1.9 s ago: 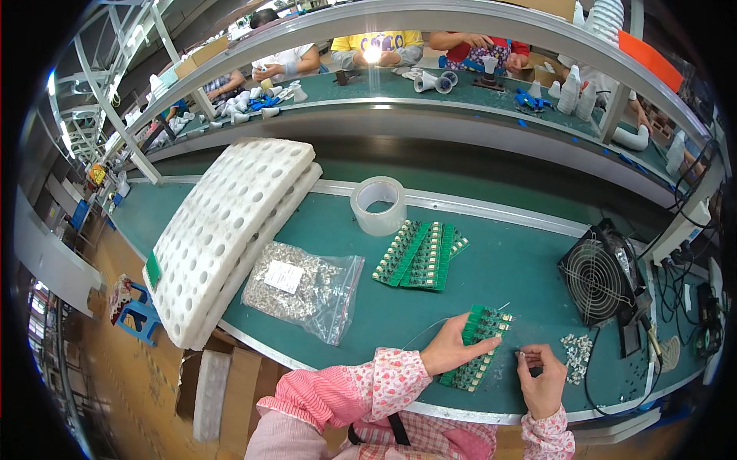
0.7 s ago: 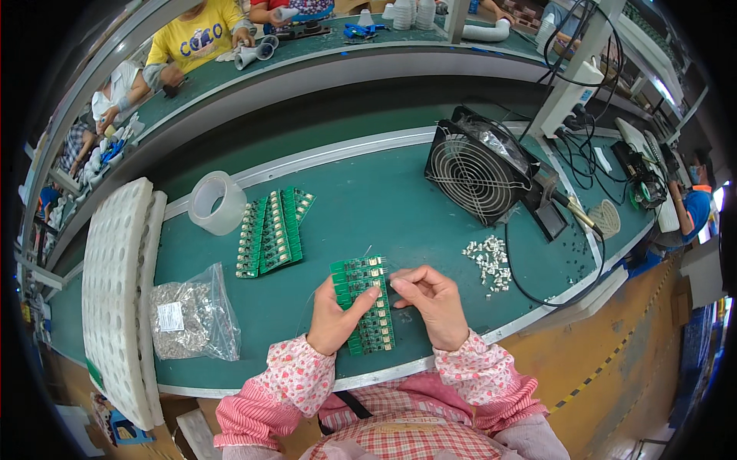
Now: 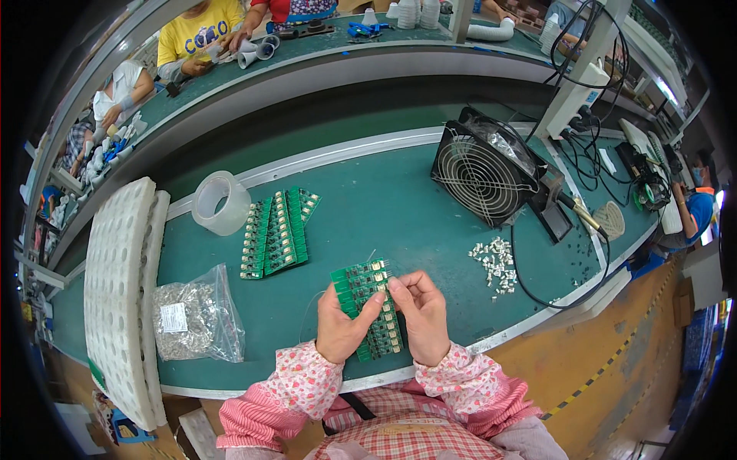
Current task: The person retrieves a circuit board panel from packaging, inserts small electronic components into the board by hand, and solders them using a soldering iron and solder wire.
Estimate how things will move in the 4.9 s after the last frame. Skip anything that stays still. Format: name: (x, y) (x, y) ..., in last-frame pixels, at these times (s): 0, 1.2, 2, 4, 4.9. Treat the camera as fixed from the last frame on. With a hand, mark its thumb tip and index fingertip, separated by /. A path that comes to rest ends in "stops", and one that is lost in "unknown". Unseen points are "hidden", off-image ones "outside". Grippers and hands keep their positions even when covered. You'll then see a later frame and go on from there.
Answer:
right hand: (389, 285)/(393, 289) (499, 309)/(506, 303) (484, 278)/(490, 273) (479, 269)/(486, 264) (391, 296)/(392, 295)

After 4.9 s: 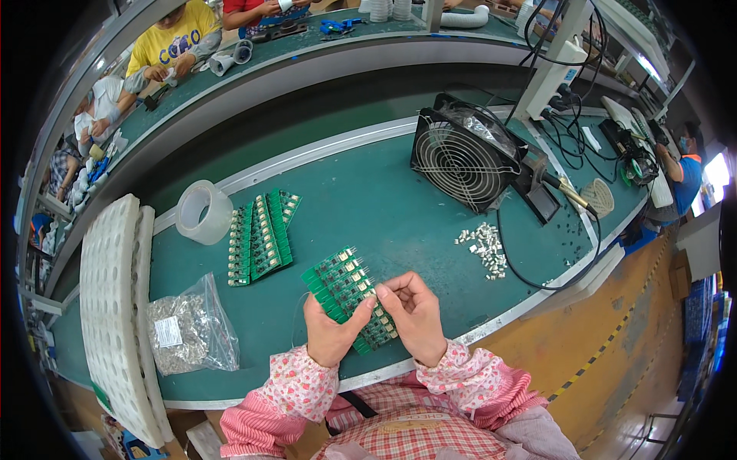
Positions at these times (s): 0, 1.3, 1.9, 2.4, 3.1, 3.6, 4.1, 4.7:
green circuit board panel: (350, 298) (359, 296) (361, 297) (361, 300) (368, 288) (361, 284) stops
left hand: (372, 299)/(362, 286) (372, 295)/(362, 277) (375, 298)/(364, 274) (376, 302)/(366, 277) (387, 306)/(374, 275) (384, 303)/(374, 279) unknown
right hand: (381, 292)/(381, 291) (439, 274)/(442, 264) (403, 297)/(404, 294) (393, 300)/(395, 302) (394, 296)/(398, 293) (470, 245)/(473, 235) (469, 256)/(468, 246) (422, 296)/(422, 287)

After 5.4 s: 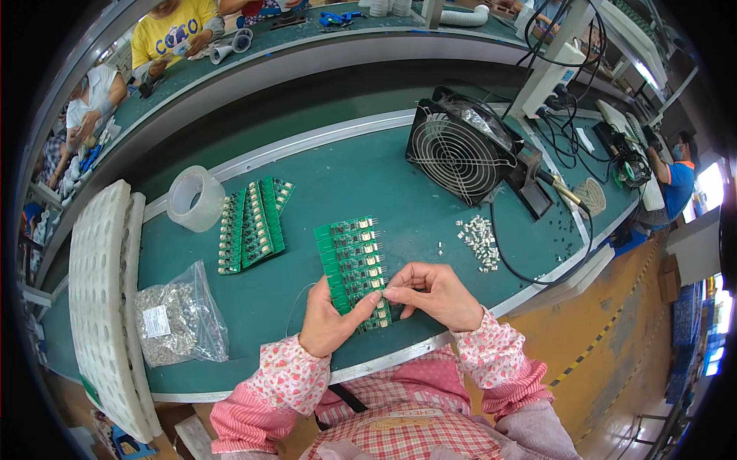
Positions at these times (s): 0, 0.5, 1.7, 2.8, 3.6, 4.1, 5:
green circuit board panel: (354, 274) (354, 275) (344, 268) (336, 263) (339, 264) (332, 263) (328, 262)
thin solder wire: (299, 294) (303, 292) (295, 290) (292, 286) stops
left hand: (376, 295)/(368, 272) (378, 298)/(368, 275) (366, 286)/(357, 266) (361, 282)/(350, 266) (363, 283)/(351, 267) (355, 278)/(344, 260) (357, 279)/(343, 266)
right hand: (389, 292)/(389, 291) (388, 293)/(391, 292) (416, 261)/(420, 254) (381, 289)/(377, 288) (385, 286)/(389, 282) (423, 274)/(424, 273) (376, 291)/(380, 287)

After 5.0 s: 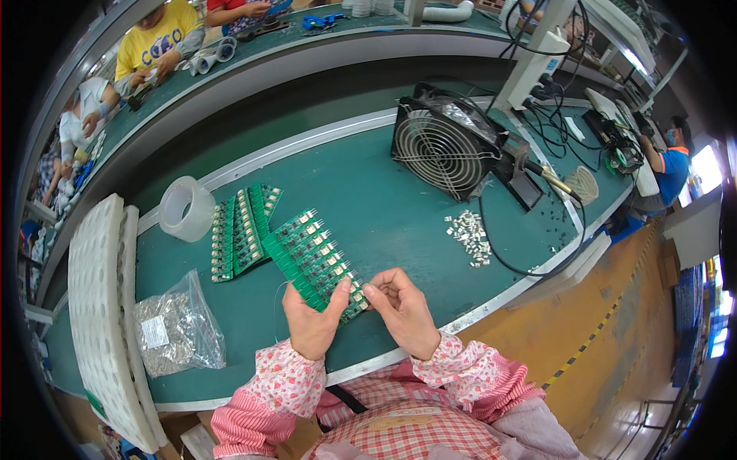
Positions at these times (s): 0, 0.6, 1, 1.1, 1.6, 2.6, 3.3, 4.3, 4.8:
green circuit board panel: (317, 266) (318, 266) (319, 266) (321, 266) (315, 267) (308, 260) (371, 294) (358, 317) (359, 318)
soldering iron: (544, 174) (544, 174) (544, 174) (544, 174) (544, 174) (544, 174) (544, 174) (539, 170) (536, 275)
thin solder wire: (279, 290) hidden hidden hidden (278, 292) (274, 289) hidden (343, 309) (344, 324)
left hand: (346, 281)/(331, 269) (342, 278)/(331, 267) (344, 278)/(333, 266) (344, 278)/(333, 268) (341, 279)/(329, 269) (335, 273)/(323, 263) (324, 314)/(291, 271) (389, 329)/(374, 312) (382, 335)/(374, 320)
right hand: (366, 292)/(370, 288) (433, 248)/(440, 245) (412, 282)/(421, 281) (412, 284)/(421, 281) (373, 299)/(373, 301) (365, 303)/(363, 296) (414, 308)/(417, 301) (559, 160)/(538, 155) (543, 266)/(532, 256)

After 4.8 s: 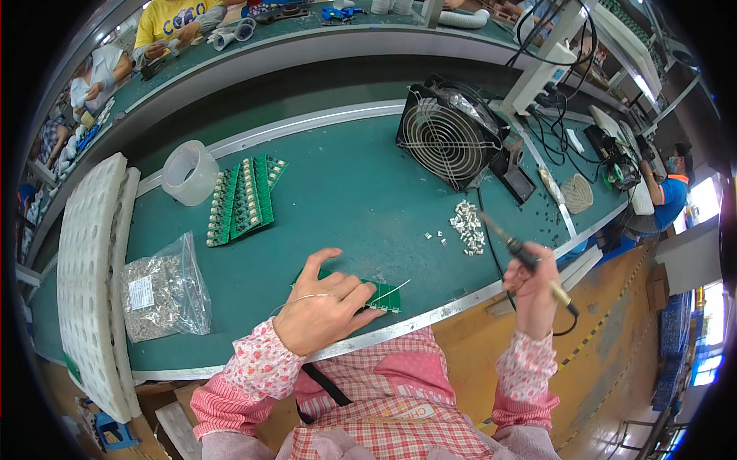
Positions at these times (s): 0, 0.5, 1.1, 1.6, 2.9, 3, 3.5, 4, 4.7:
soldering iron: (531, 262) (494, 331) (490, 330) (488, 334) (467, 325) (466, 324) (470, 315) (437, 302) (424, 289)
thin solder wire: (336, 297) (336, 309) (335, 309) (335, 309) (332, 312) (332, 312) (335, 315) (335, 298) (272, 262)
left hand: (373, 312)/(367, 295) (371, 312)/(370, 298) (370, 313)/(370, 297) (370, 313)/(370, 297) (372, 315)/(368, 299) (372, 315)/(368, 299) (371, 318)/(369, 301) (375, 309)/(370, 292) (326, 290)/(317, 256)
right hand: (537, 257)/(527, 248) (489, 329)/(497, 321) (486, 331)/(495, 323) (485, 336)/(493, 326) (454, 320)/(465, 319) (456, 317)/(467, 317) (460, 308)/(469, 311) (419, 308)/(422, 293) (405, 296)/(410, 285)

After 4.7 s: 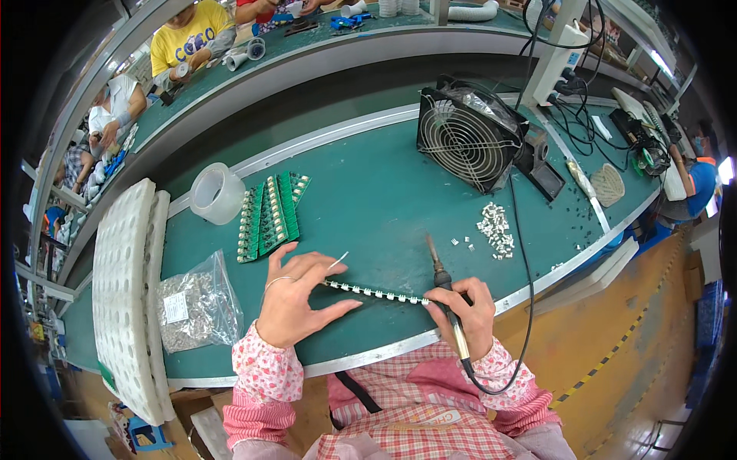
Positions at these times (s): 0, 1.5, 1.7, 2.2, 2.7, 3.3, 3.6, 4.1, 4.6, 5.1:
green circuit board panel: (372, 292) (379, 301) (379, 301) (387, 312) (398, 322) (399, 318) stops
soldering iron: (448, 299) (457, 298) (459, 298) (462, 298) (462, 314) (463, 318) (470, 322) (482, 345) (524, 339) (519, 337)
thin solder wire: (297, 278) (297, 296) (295, 298) (303, 311) (325, 343) (324, 335) (326, 341) (379, 362) (391, 349) (392, 352)
left hand: (351, 302)/(340, 270) (331, 314)/(335, 302) (332, 314)/(334, 303) (337, 329)/(341, 316) (347, 346)/(357, 335) (364, 345)/(363, 318) (366, 344)/(363, 320) (425, 370)/(410, 368) (427, 345)/(419, 350) (425, 348)/(414, 355)
right hand: (431, 305)/(435, 294) (443, 302)/(442, 289) (447, 300)/(443, 284) (444, 313)/(449, 275) (452, 327)/(450, 304) (450, 328)/(449, 307) (456, 333)/(454, 310) (467, 357)/(466, 348) (521, 332)/(521, 324) (514, 330)/(515, 324)

